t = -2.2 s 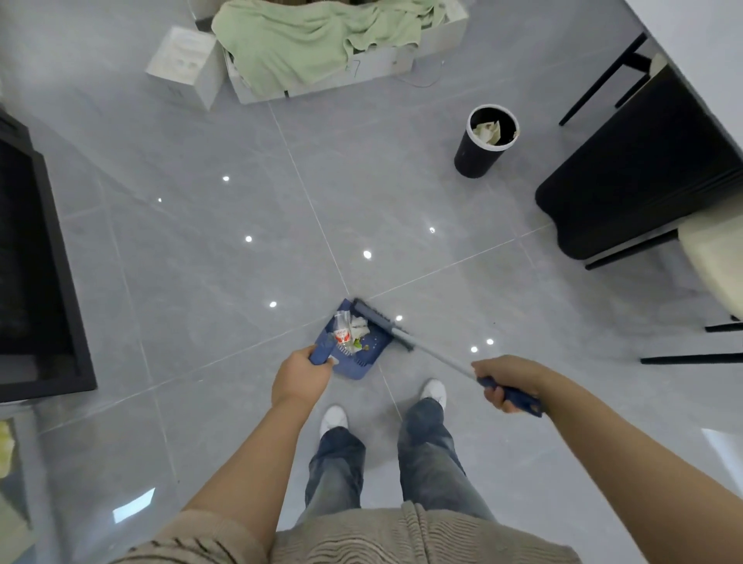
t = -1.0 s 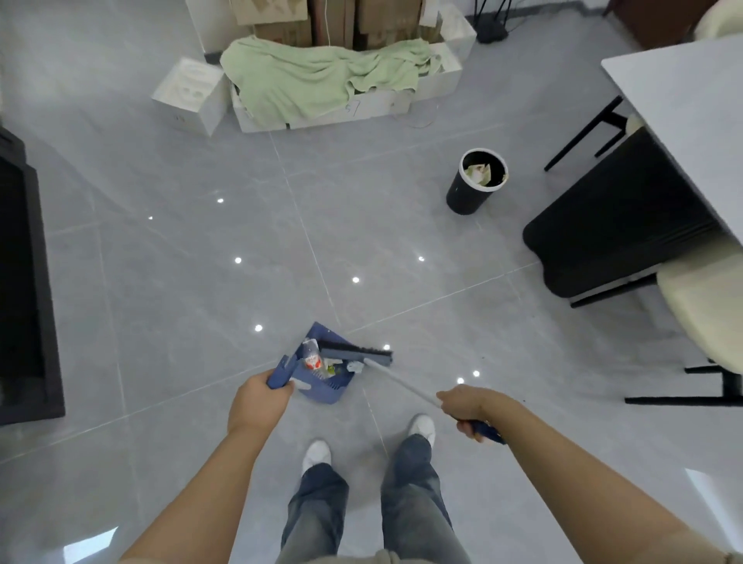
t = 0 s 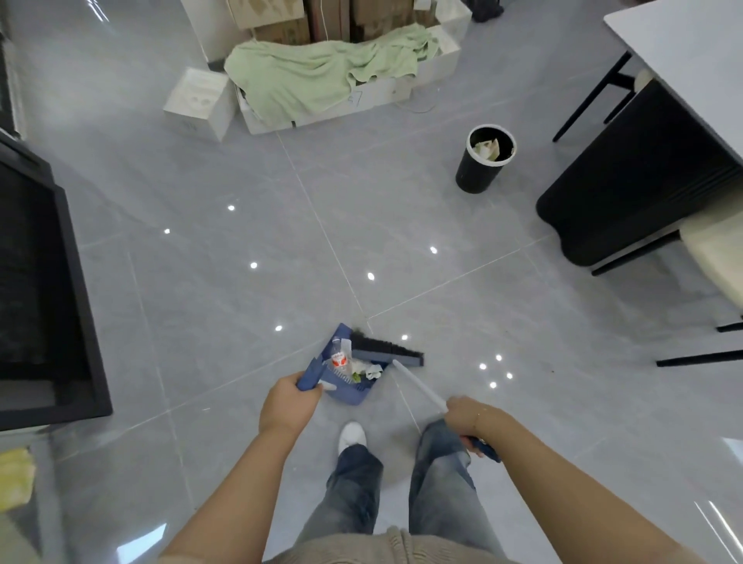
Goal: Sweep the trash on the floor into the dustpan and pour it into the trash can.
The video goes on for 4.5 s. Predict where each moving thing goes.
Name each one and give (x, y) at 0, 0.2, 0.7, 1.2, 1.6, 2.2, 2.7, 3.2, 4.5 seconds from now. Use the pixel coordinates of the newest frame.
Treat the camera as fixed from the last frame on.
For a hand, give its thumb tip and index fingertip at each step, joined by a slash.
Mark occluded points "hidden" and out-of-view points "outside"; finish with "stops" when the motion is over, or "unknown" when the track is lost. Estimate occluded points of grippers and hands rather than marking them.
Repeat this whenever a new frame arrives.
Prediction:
blue broom with white shaft: (426, 391) (445, 392) (517, 457) (496, 513) (375, 475) (287, 496) (258, 497) (299, 499) (430, 406)
blue long-handled dustpan: (346, 370) (346, 375) (374, 416) (343, 443) (230, 435) (208, 436) (202, 435) (188, 445) (376, 303)
pile of tissue, plastic bottle and wrappers: (346, 362) (349, 368) (381, 411) (349, 442) (230, 435) (208, 432) (202, 435) (186, 444) (385, 291)
small crumpled paper ball: (374, 372) (371, 380) (405, 425) (373, 458) (240, 461) (220, 458) (219, 458) (199, 471) (417, 304)
left hand: (318, 388)/(319, 393) (318, 391)/(316, 400) (326, 417)/(318, 439) (250, 425)/(243, 438) (181, 429)/(169, 440) (169, 440)/(155, 455) (171, 444)/(158, 456) (137, 448)/(128, 458) (314, 287)/(294, 297)
right hand: (449, 418)/(451, 417) (495, 426)/(491, 431) (544, 508)/(545, 510) (494, 555)/(494, 562) (367, 523)/(364, 526) (303, 554)/outside (253, 559)/(249, 563) (290, 561)/(295, 554) (411, 441)/(415, 446)

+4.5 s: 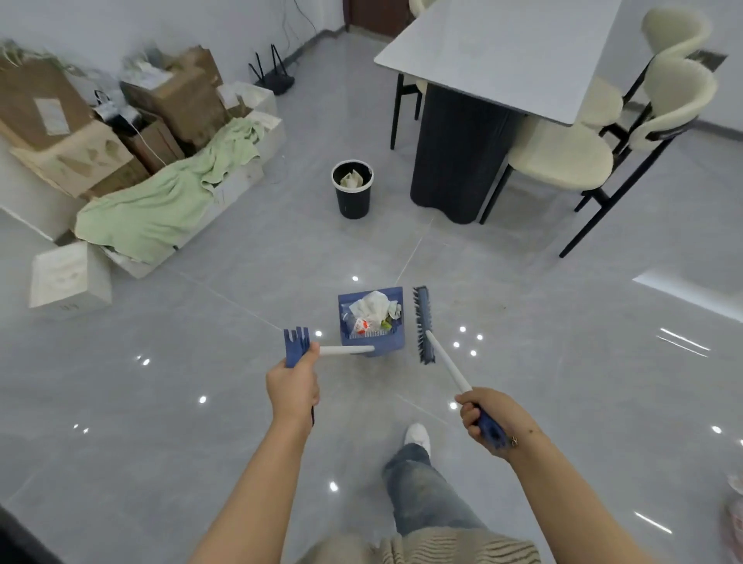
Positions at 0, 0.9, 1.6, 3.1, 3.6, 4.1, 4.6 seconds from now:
blue broom with white shaft: (452, 369) (403, 145) (379, 107) (387, 107) (382, 100) (385, 93) (364, 91)
blue long-handled dustpan: (369, 326) (364, 71) (337, 63) (340, 55) (338, 25) (303, 25) (277, 64)
pile of tissue, plastic bottle and wrappers: (368, 315) (361, 66) (326, 68) (352, 180) stops
small crumpled paper ball: (395, 309) (375, 54) (319, 55) (315, 185) stops
left hand: (318, 346)/(309, 362) (293, 101)/(294, 105) (289, 121)/(287, 115) (310, 130)/(300, 126) (287, 107)/(282, 103) (280, 73)/(280, 74) (261, 94)/(259, 91)
right hand: (457, 402)/(462, 401) (408, 165)/(411, 159) (388, 123)/(391, 115) (397, 122)/(397, 120) (391, 120)/(391, 115) (395, 114)/(390, 116) (378, 112)/(379, 105)

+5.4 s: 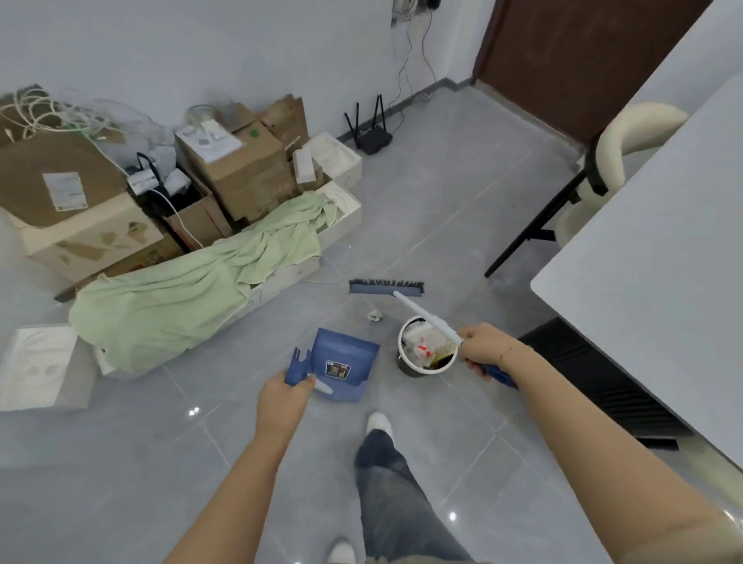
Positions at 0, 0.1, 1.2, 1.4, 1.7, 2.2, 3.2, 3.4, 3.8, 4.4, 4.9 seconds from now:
blue broom with white shaft: (432, 320) (419, 295) (360, 296) (371, 312) (396, 368) (430, 465) (448, 458) (440, 447) (436, 431) (517, 514) (614, 563)
blue long-handled dustpan: (340, 366) (346, 339) (304, 302) (306, 282) (330, 246) (432, 312) (440, 275) (390, 255) (363, 284) (473, 363) (549, 421)
black trash can with white rim: (425, 348) (425, 348) (425, 348) (425, 348) (425, 348) (425, 348) (425, 348) (425, 348) (425, 348) (466, 383) (511, 421)
pile of tissue, plastic bottle and wrappers: (426, 344) (426, 344) (426, 344) (426, 344) (426, 344) (426, 344) (426, 344) (426, 344) (426, 344) (472, 381) (518, 420)
small crumpled paper ball: (374, 315) (374, 315) hidden hidden (337, 262) hidden hidden hidden hidden hidden hidden
left hand: (309, 382)/(305, 391) (312, 359)/(308, 367) (273, 310)/(262, 321) (265, 303)/(245, 317) (270, 282)/(248, 293) (274, 315)/(254, 324) (294, 301)/(282, 311) (304, 289)/(292, 299) (341, 315)/(334, 321) (429, 373)/(430, 367) (508, 416)/(510, 415)
right hand: (471, 360)/(459, 358) (449, 321)/(441, 320) (378, 330)/(378, 331) (381, 356)/(376, 353) (384, 424)/(384, 410) (427, 514)/(424, 524) (449, 497)/(444, 509) (446, 488)/(444, 498) (443, 461)/(450, 467) (513, 555)/outside outside

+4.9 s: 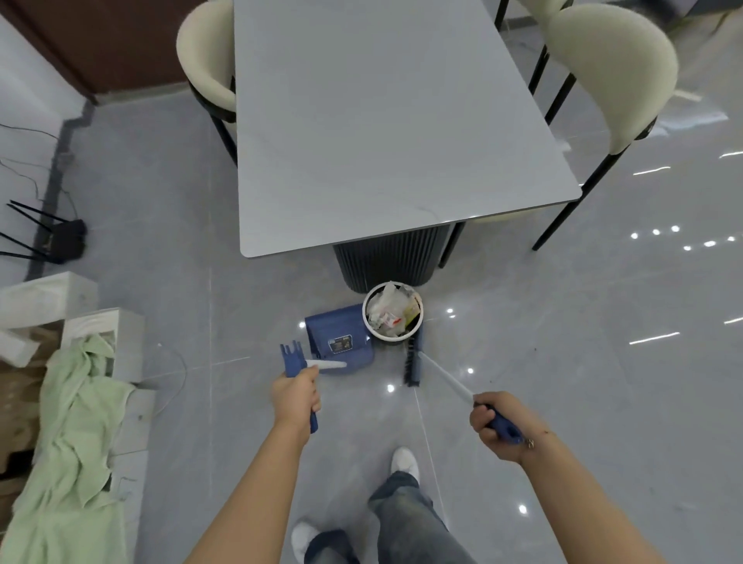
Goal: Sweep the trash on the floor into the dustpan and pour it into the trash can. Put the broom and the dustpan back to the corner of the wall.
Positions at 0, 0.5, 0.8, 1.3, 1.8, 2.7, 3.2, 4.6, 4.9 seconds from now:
blue broom with white shaft: (449, 379) (479, 420) (502, 548) outside outside outside outside outside outside
blue long-handled dustpan: (339, 342) (347, 396) (349, 542) outside outside outside outside outside outside
left hand: (315, 373)/(308, 377) (329, 423)/(335, 432) (334, 539)/(330, 551) outside outside outside outside outside outside
right hand: (473, 403)/(482, 406) (495, 429)/(491, 434) (518, 532)/(506, 526) outside outside outside outside outside outside

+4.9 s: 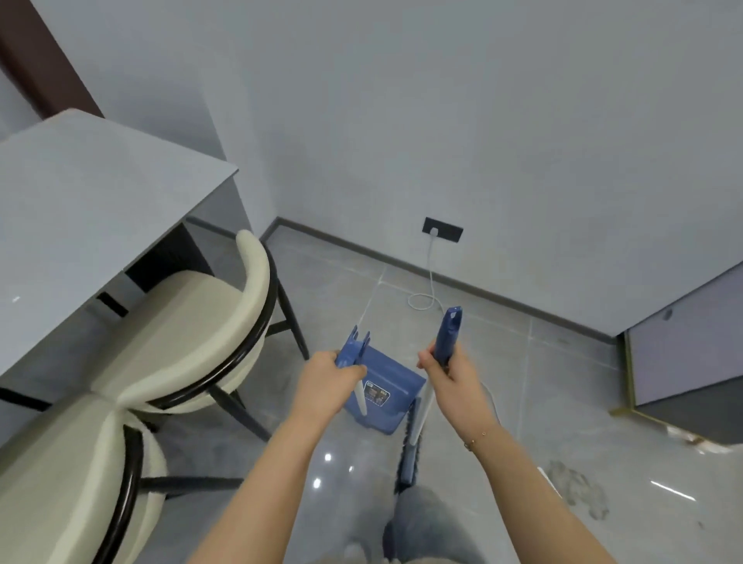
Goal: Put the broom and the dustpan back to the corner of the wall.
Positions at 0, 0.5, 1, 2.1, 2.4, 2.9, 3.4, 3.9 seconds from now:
blue broom with white shaft: (426, 401) (398, 164) (324, 86) (279, 84) (266, 80) (256, 88) (254, 99) (257, 99)
blue long-handled dustpan: (380, 391) (368, 189) (306, 121) (262, 124) (258, 122) (250, 112) (247, 116) (253, 110)
left hand: (360, 370)/(351, 373) (351, 180)/(343, 181) (298, 121)/(290, 120) (236, 111)/(242, 117) (244, 116)/(246, 119) (236, 114)/(234, 100) (238, 99)/(239, 107) (242, 95)/(242, 95)
right hand: (423, 353)/(423, 358) (399, 151)/(398, 161) (324, 95)/(327, 96) (293, 110)/(290, 102) (273, 101)/(279, 98) (252, 98)/(256, 102) (251, 98)/(256, 104) (277, 115)/(277, 121)

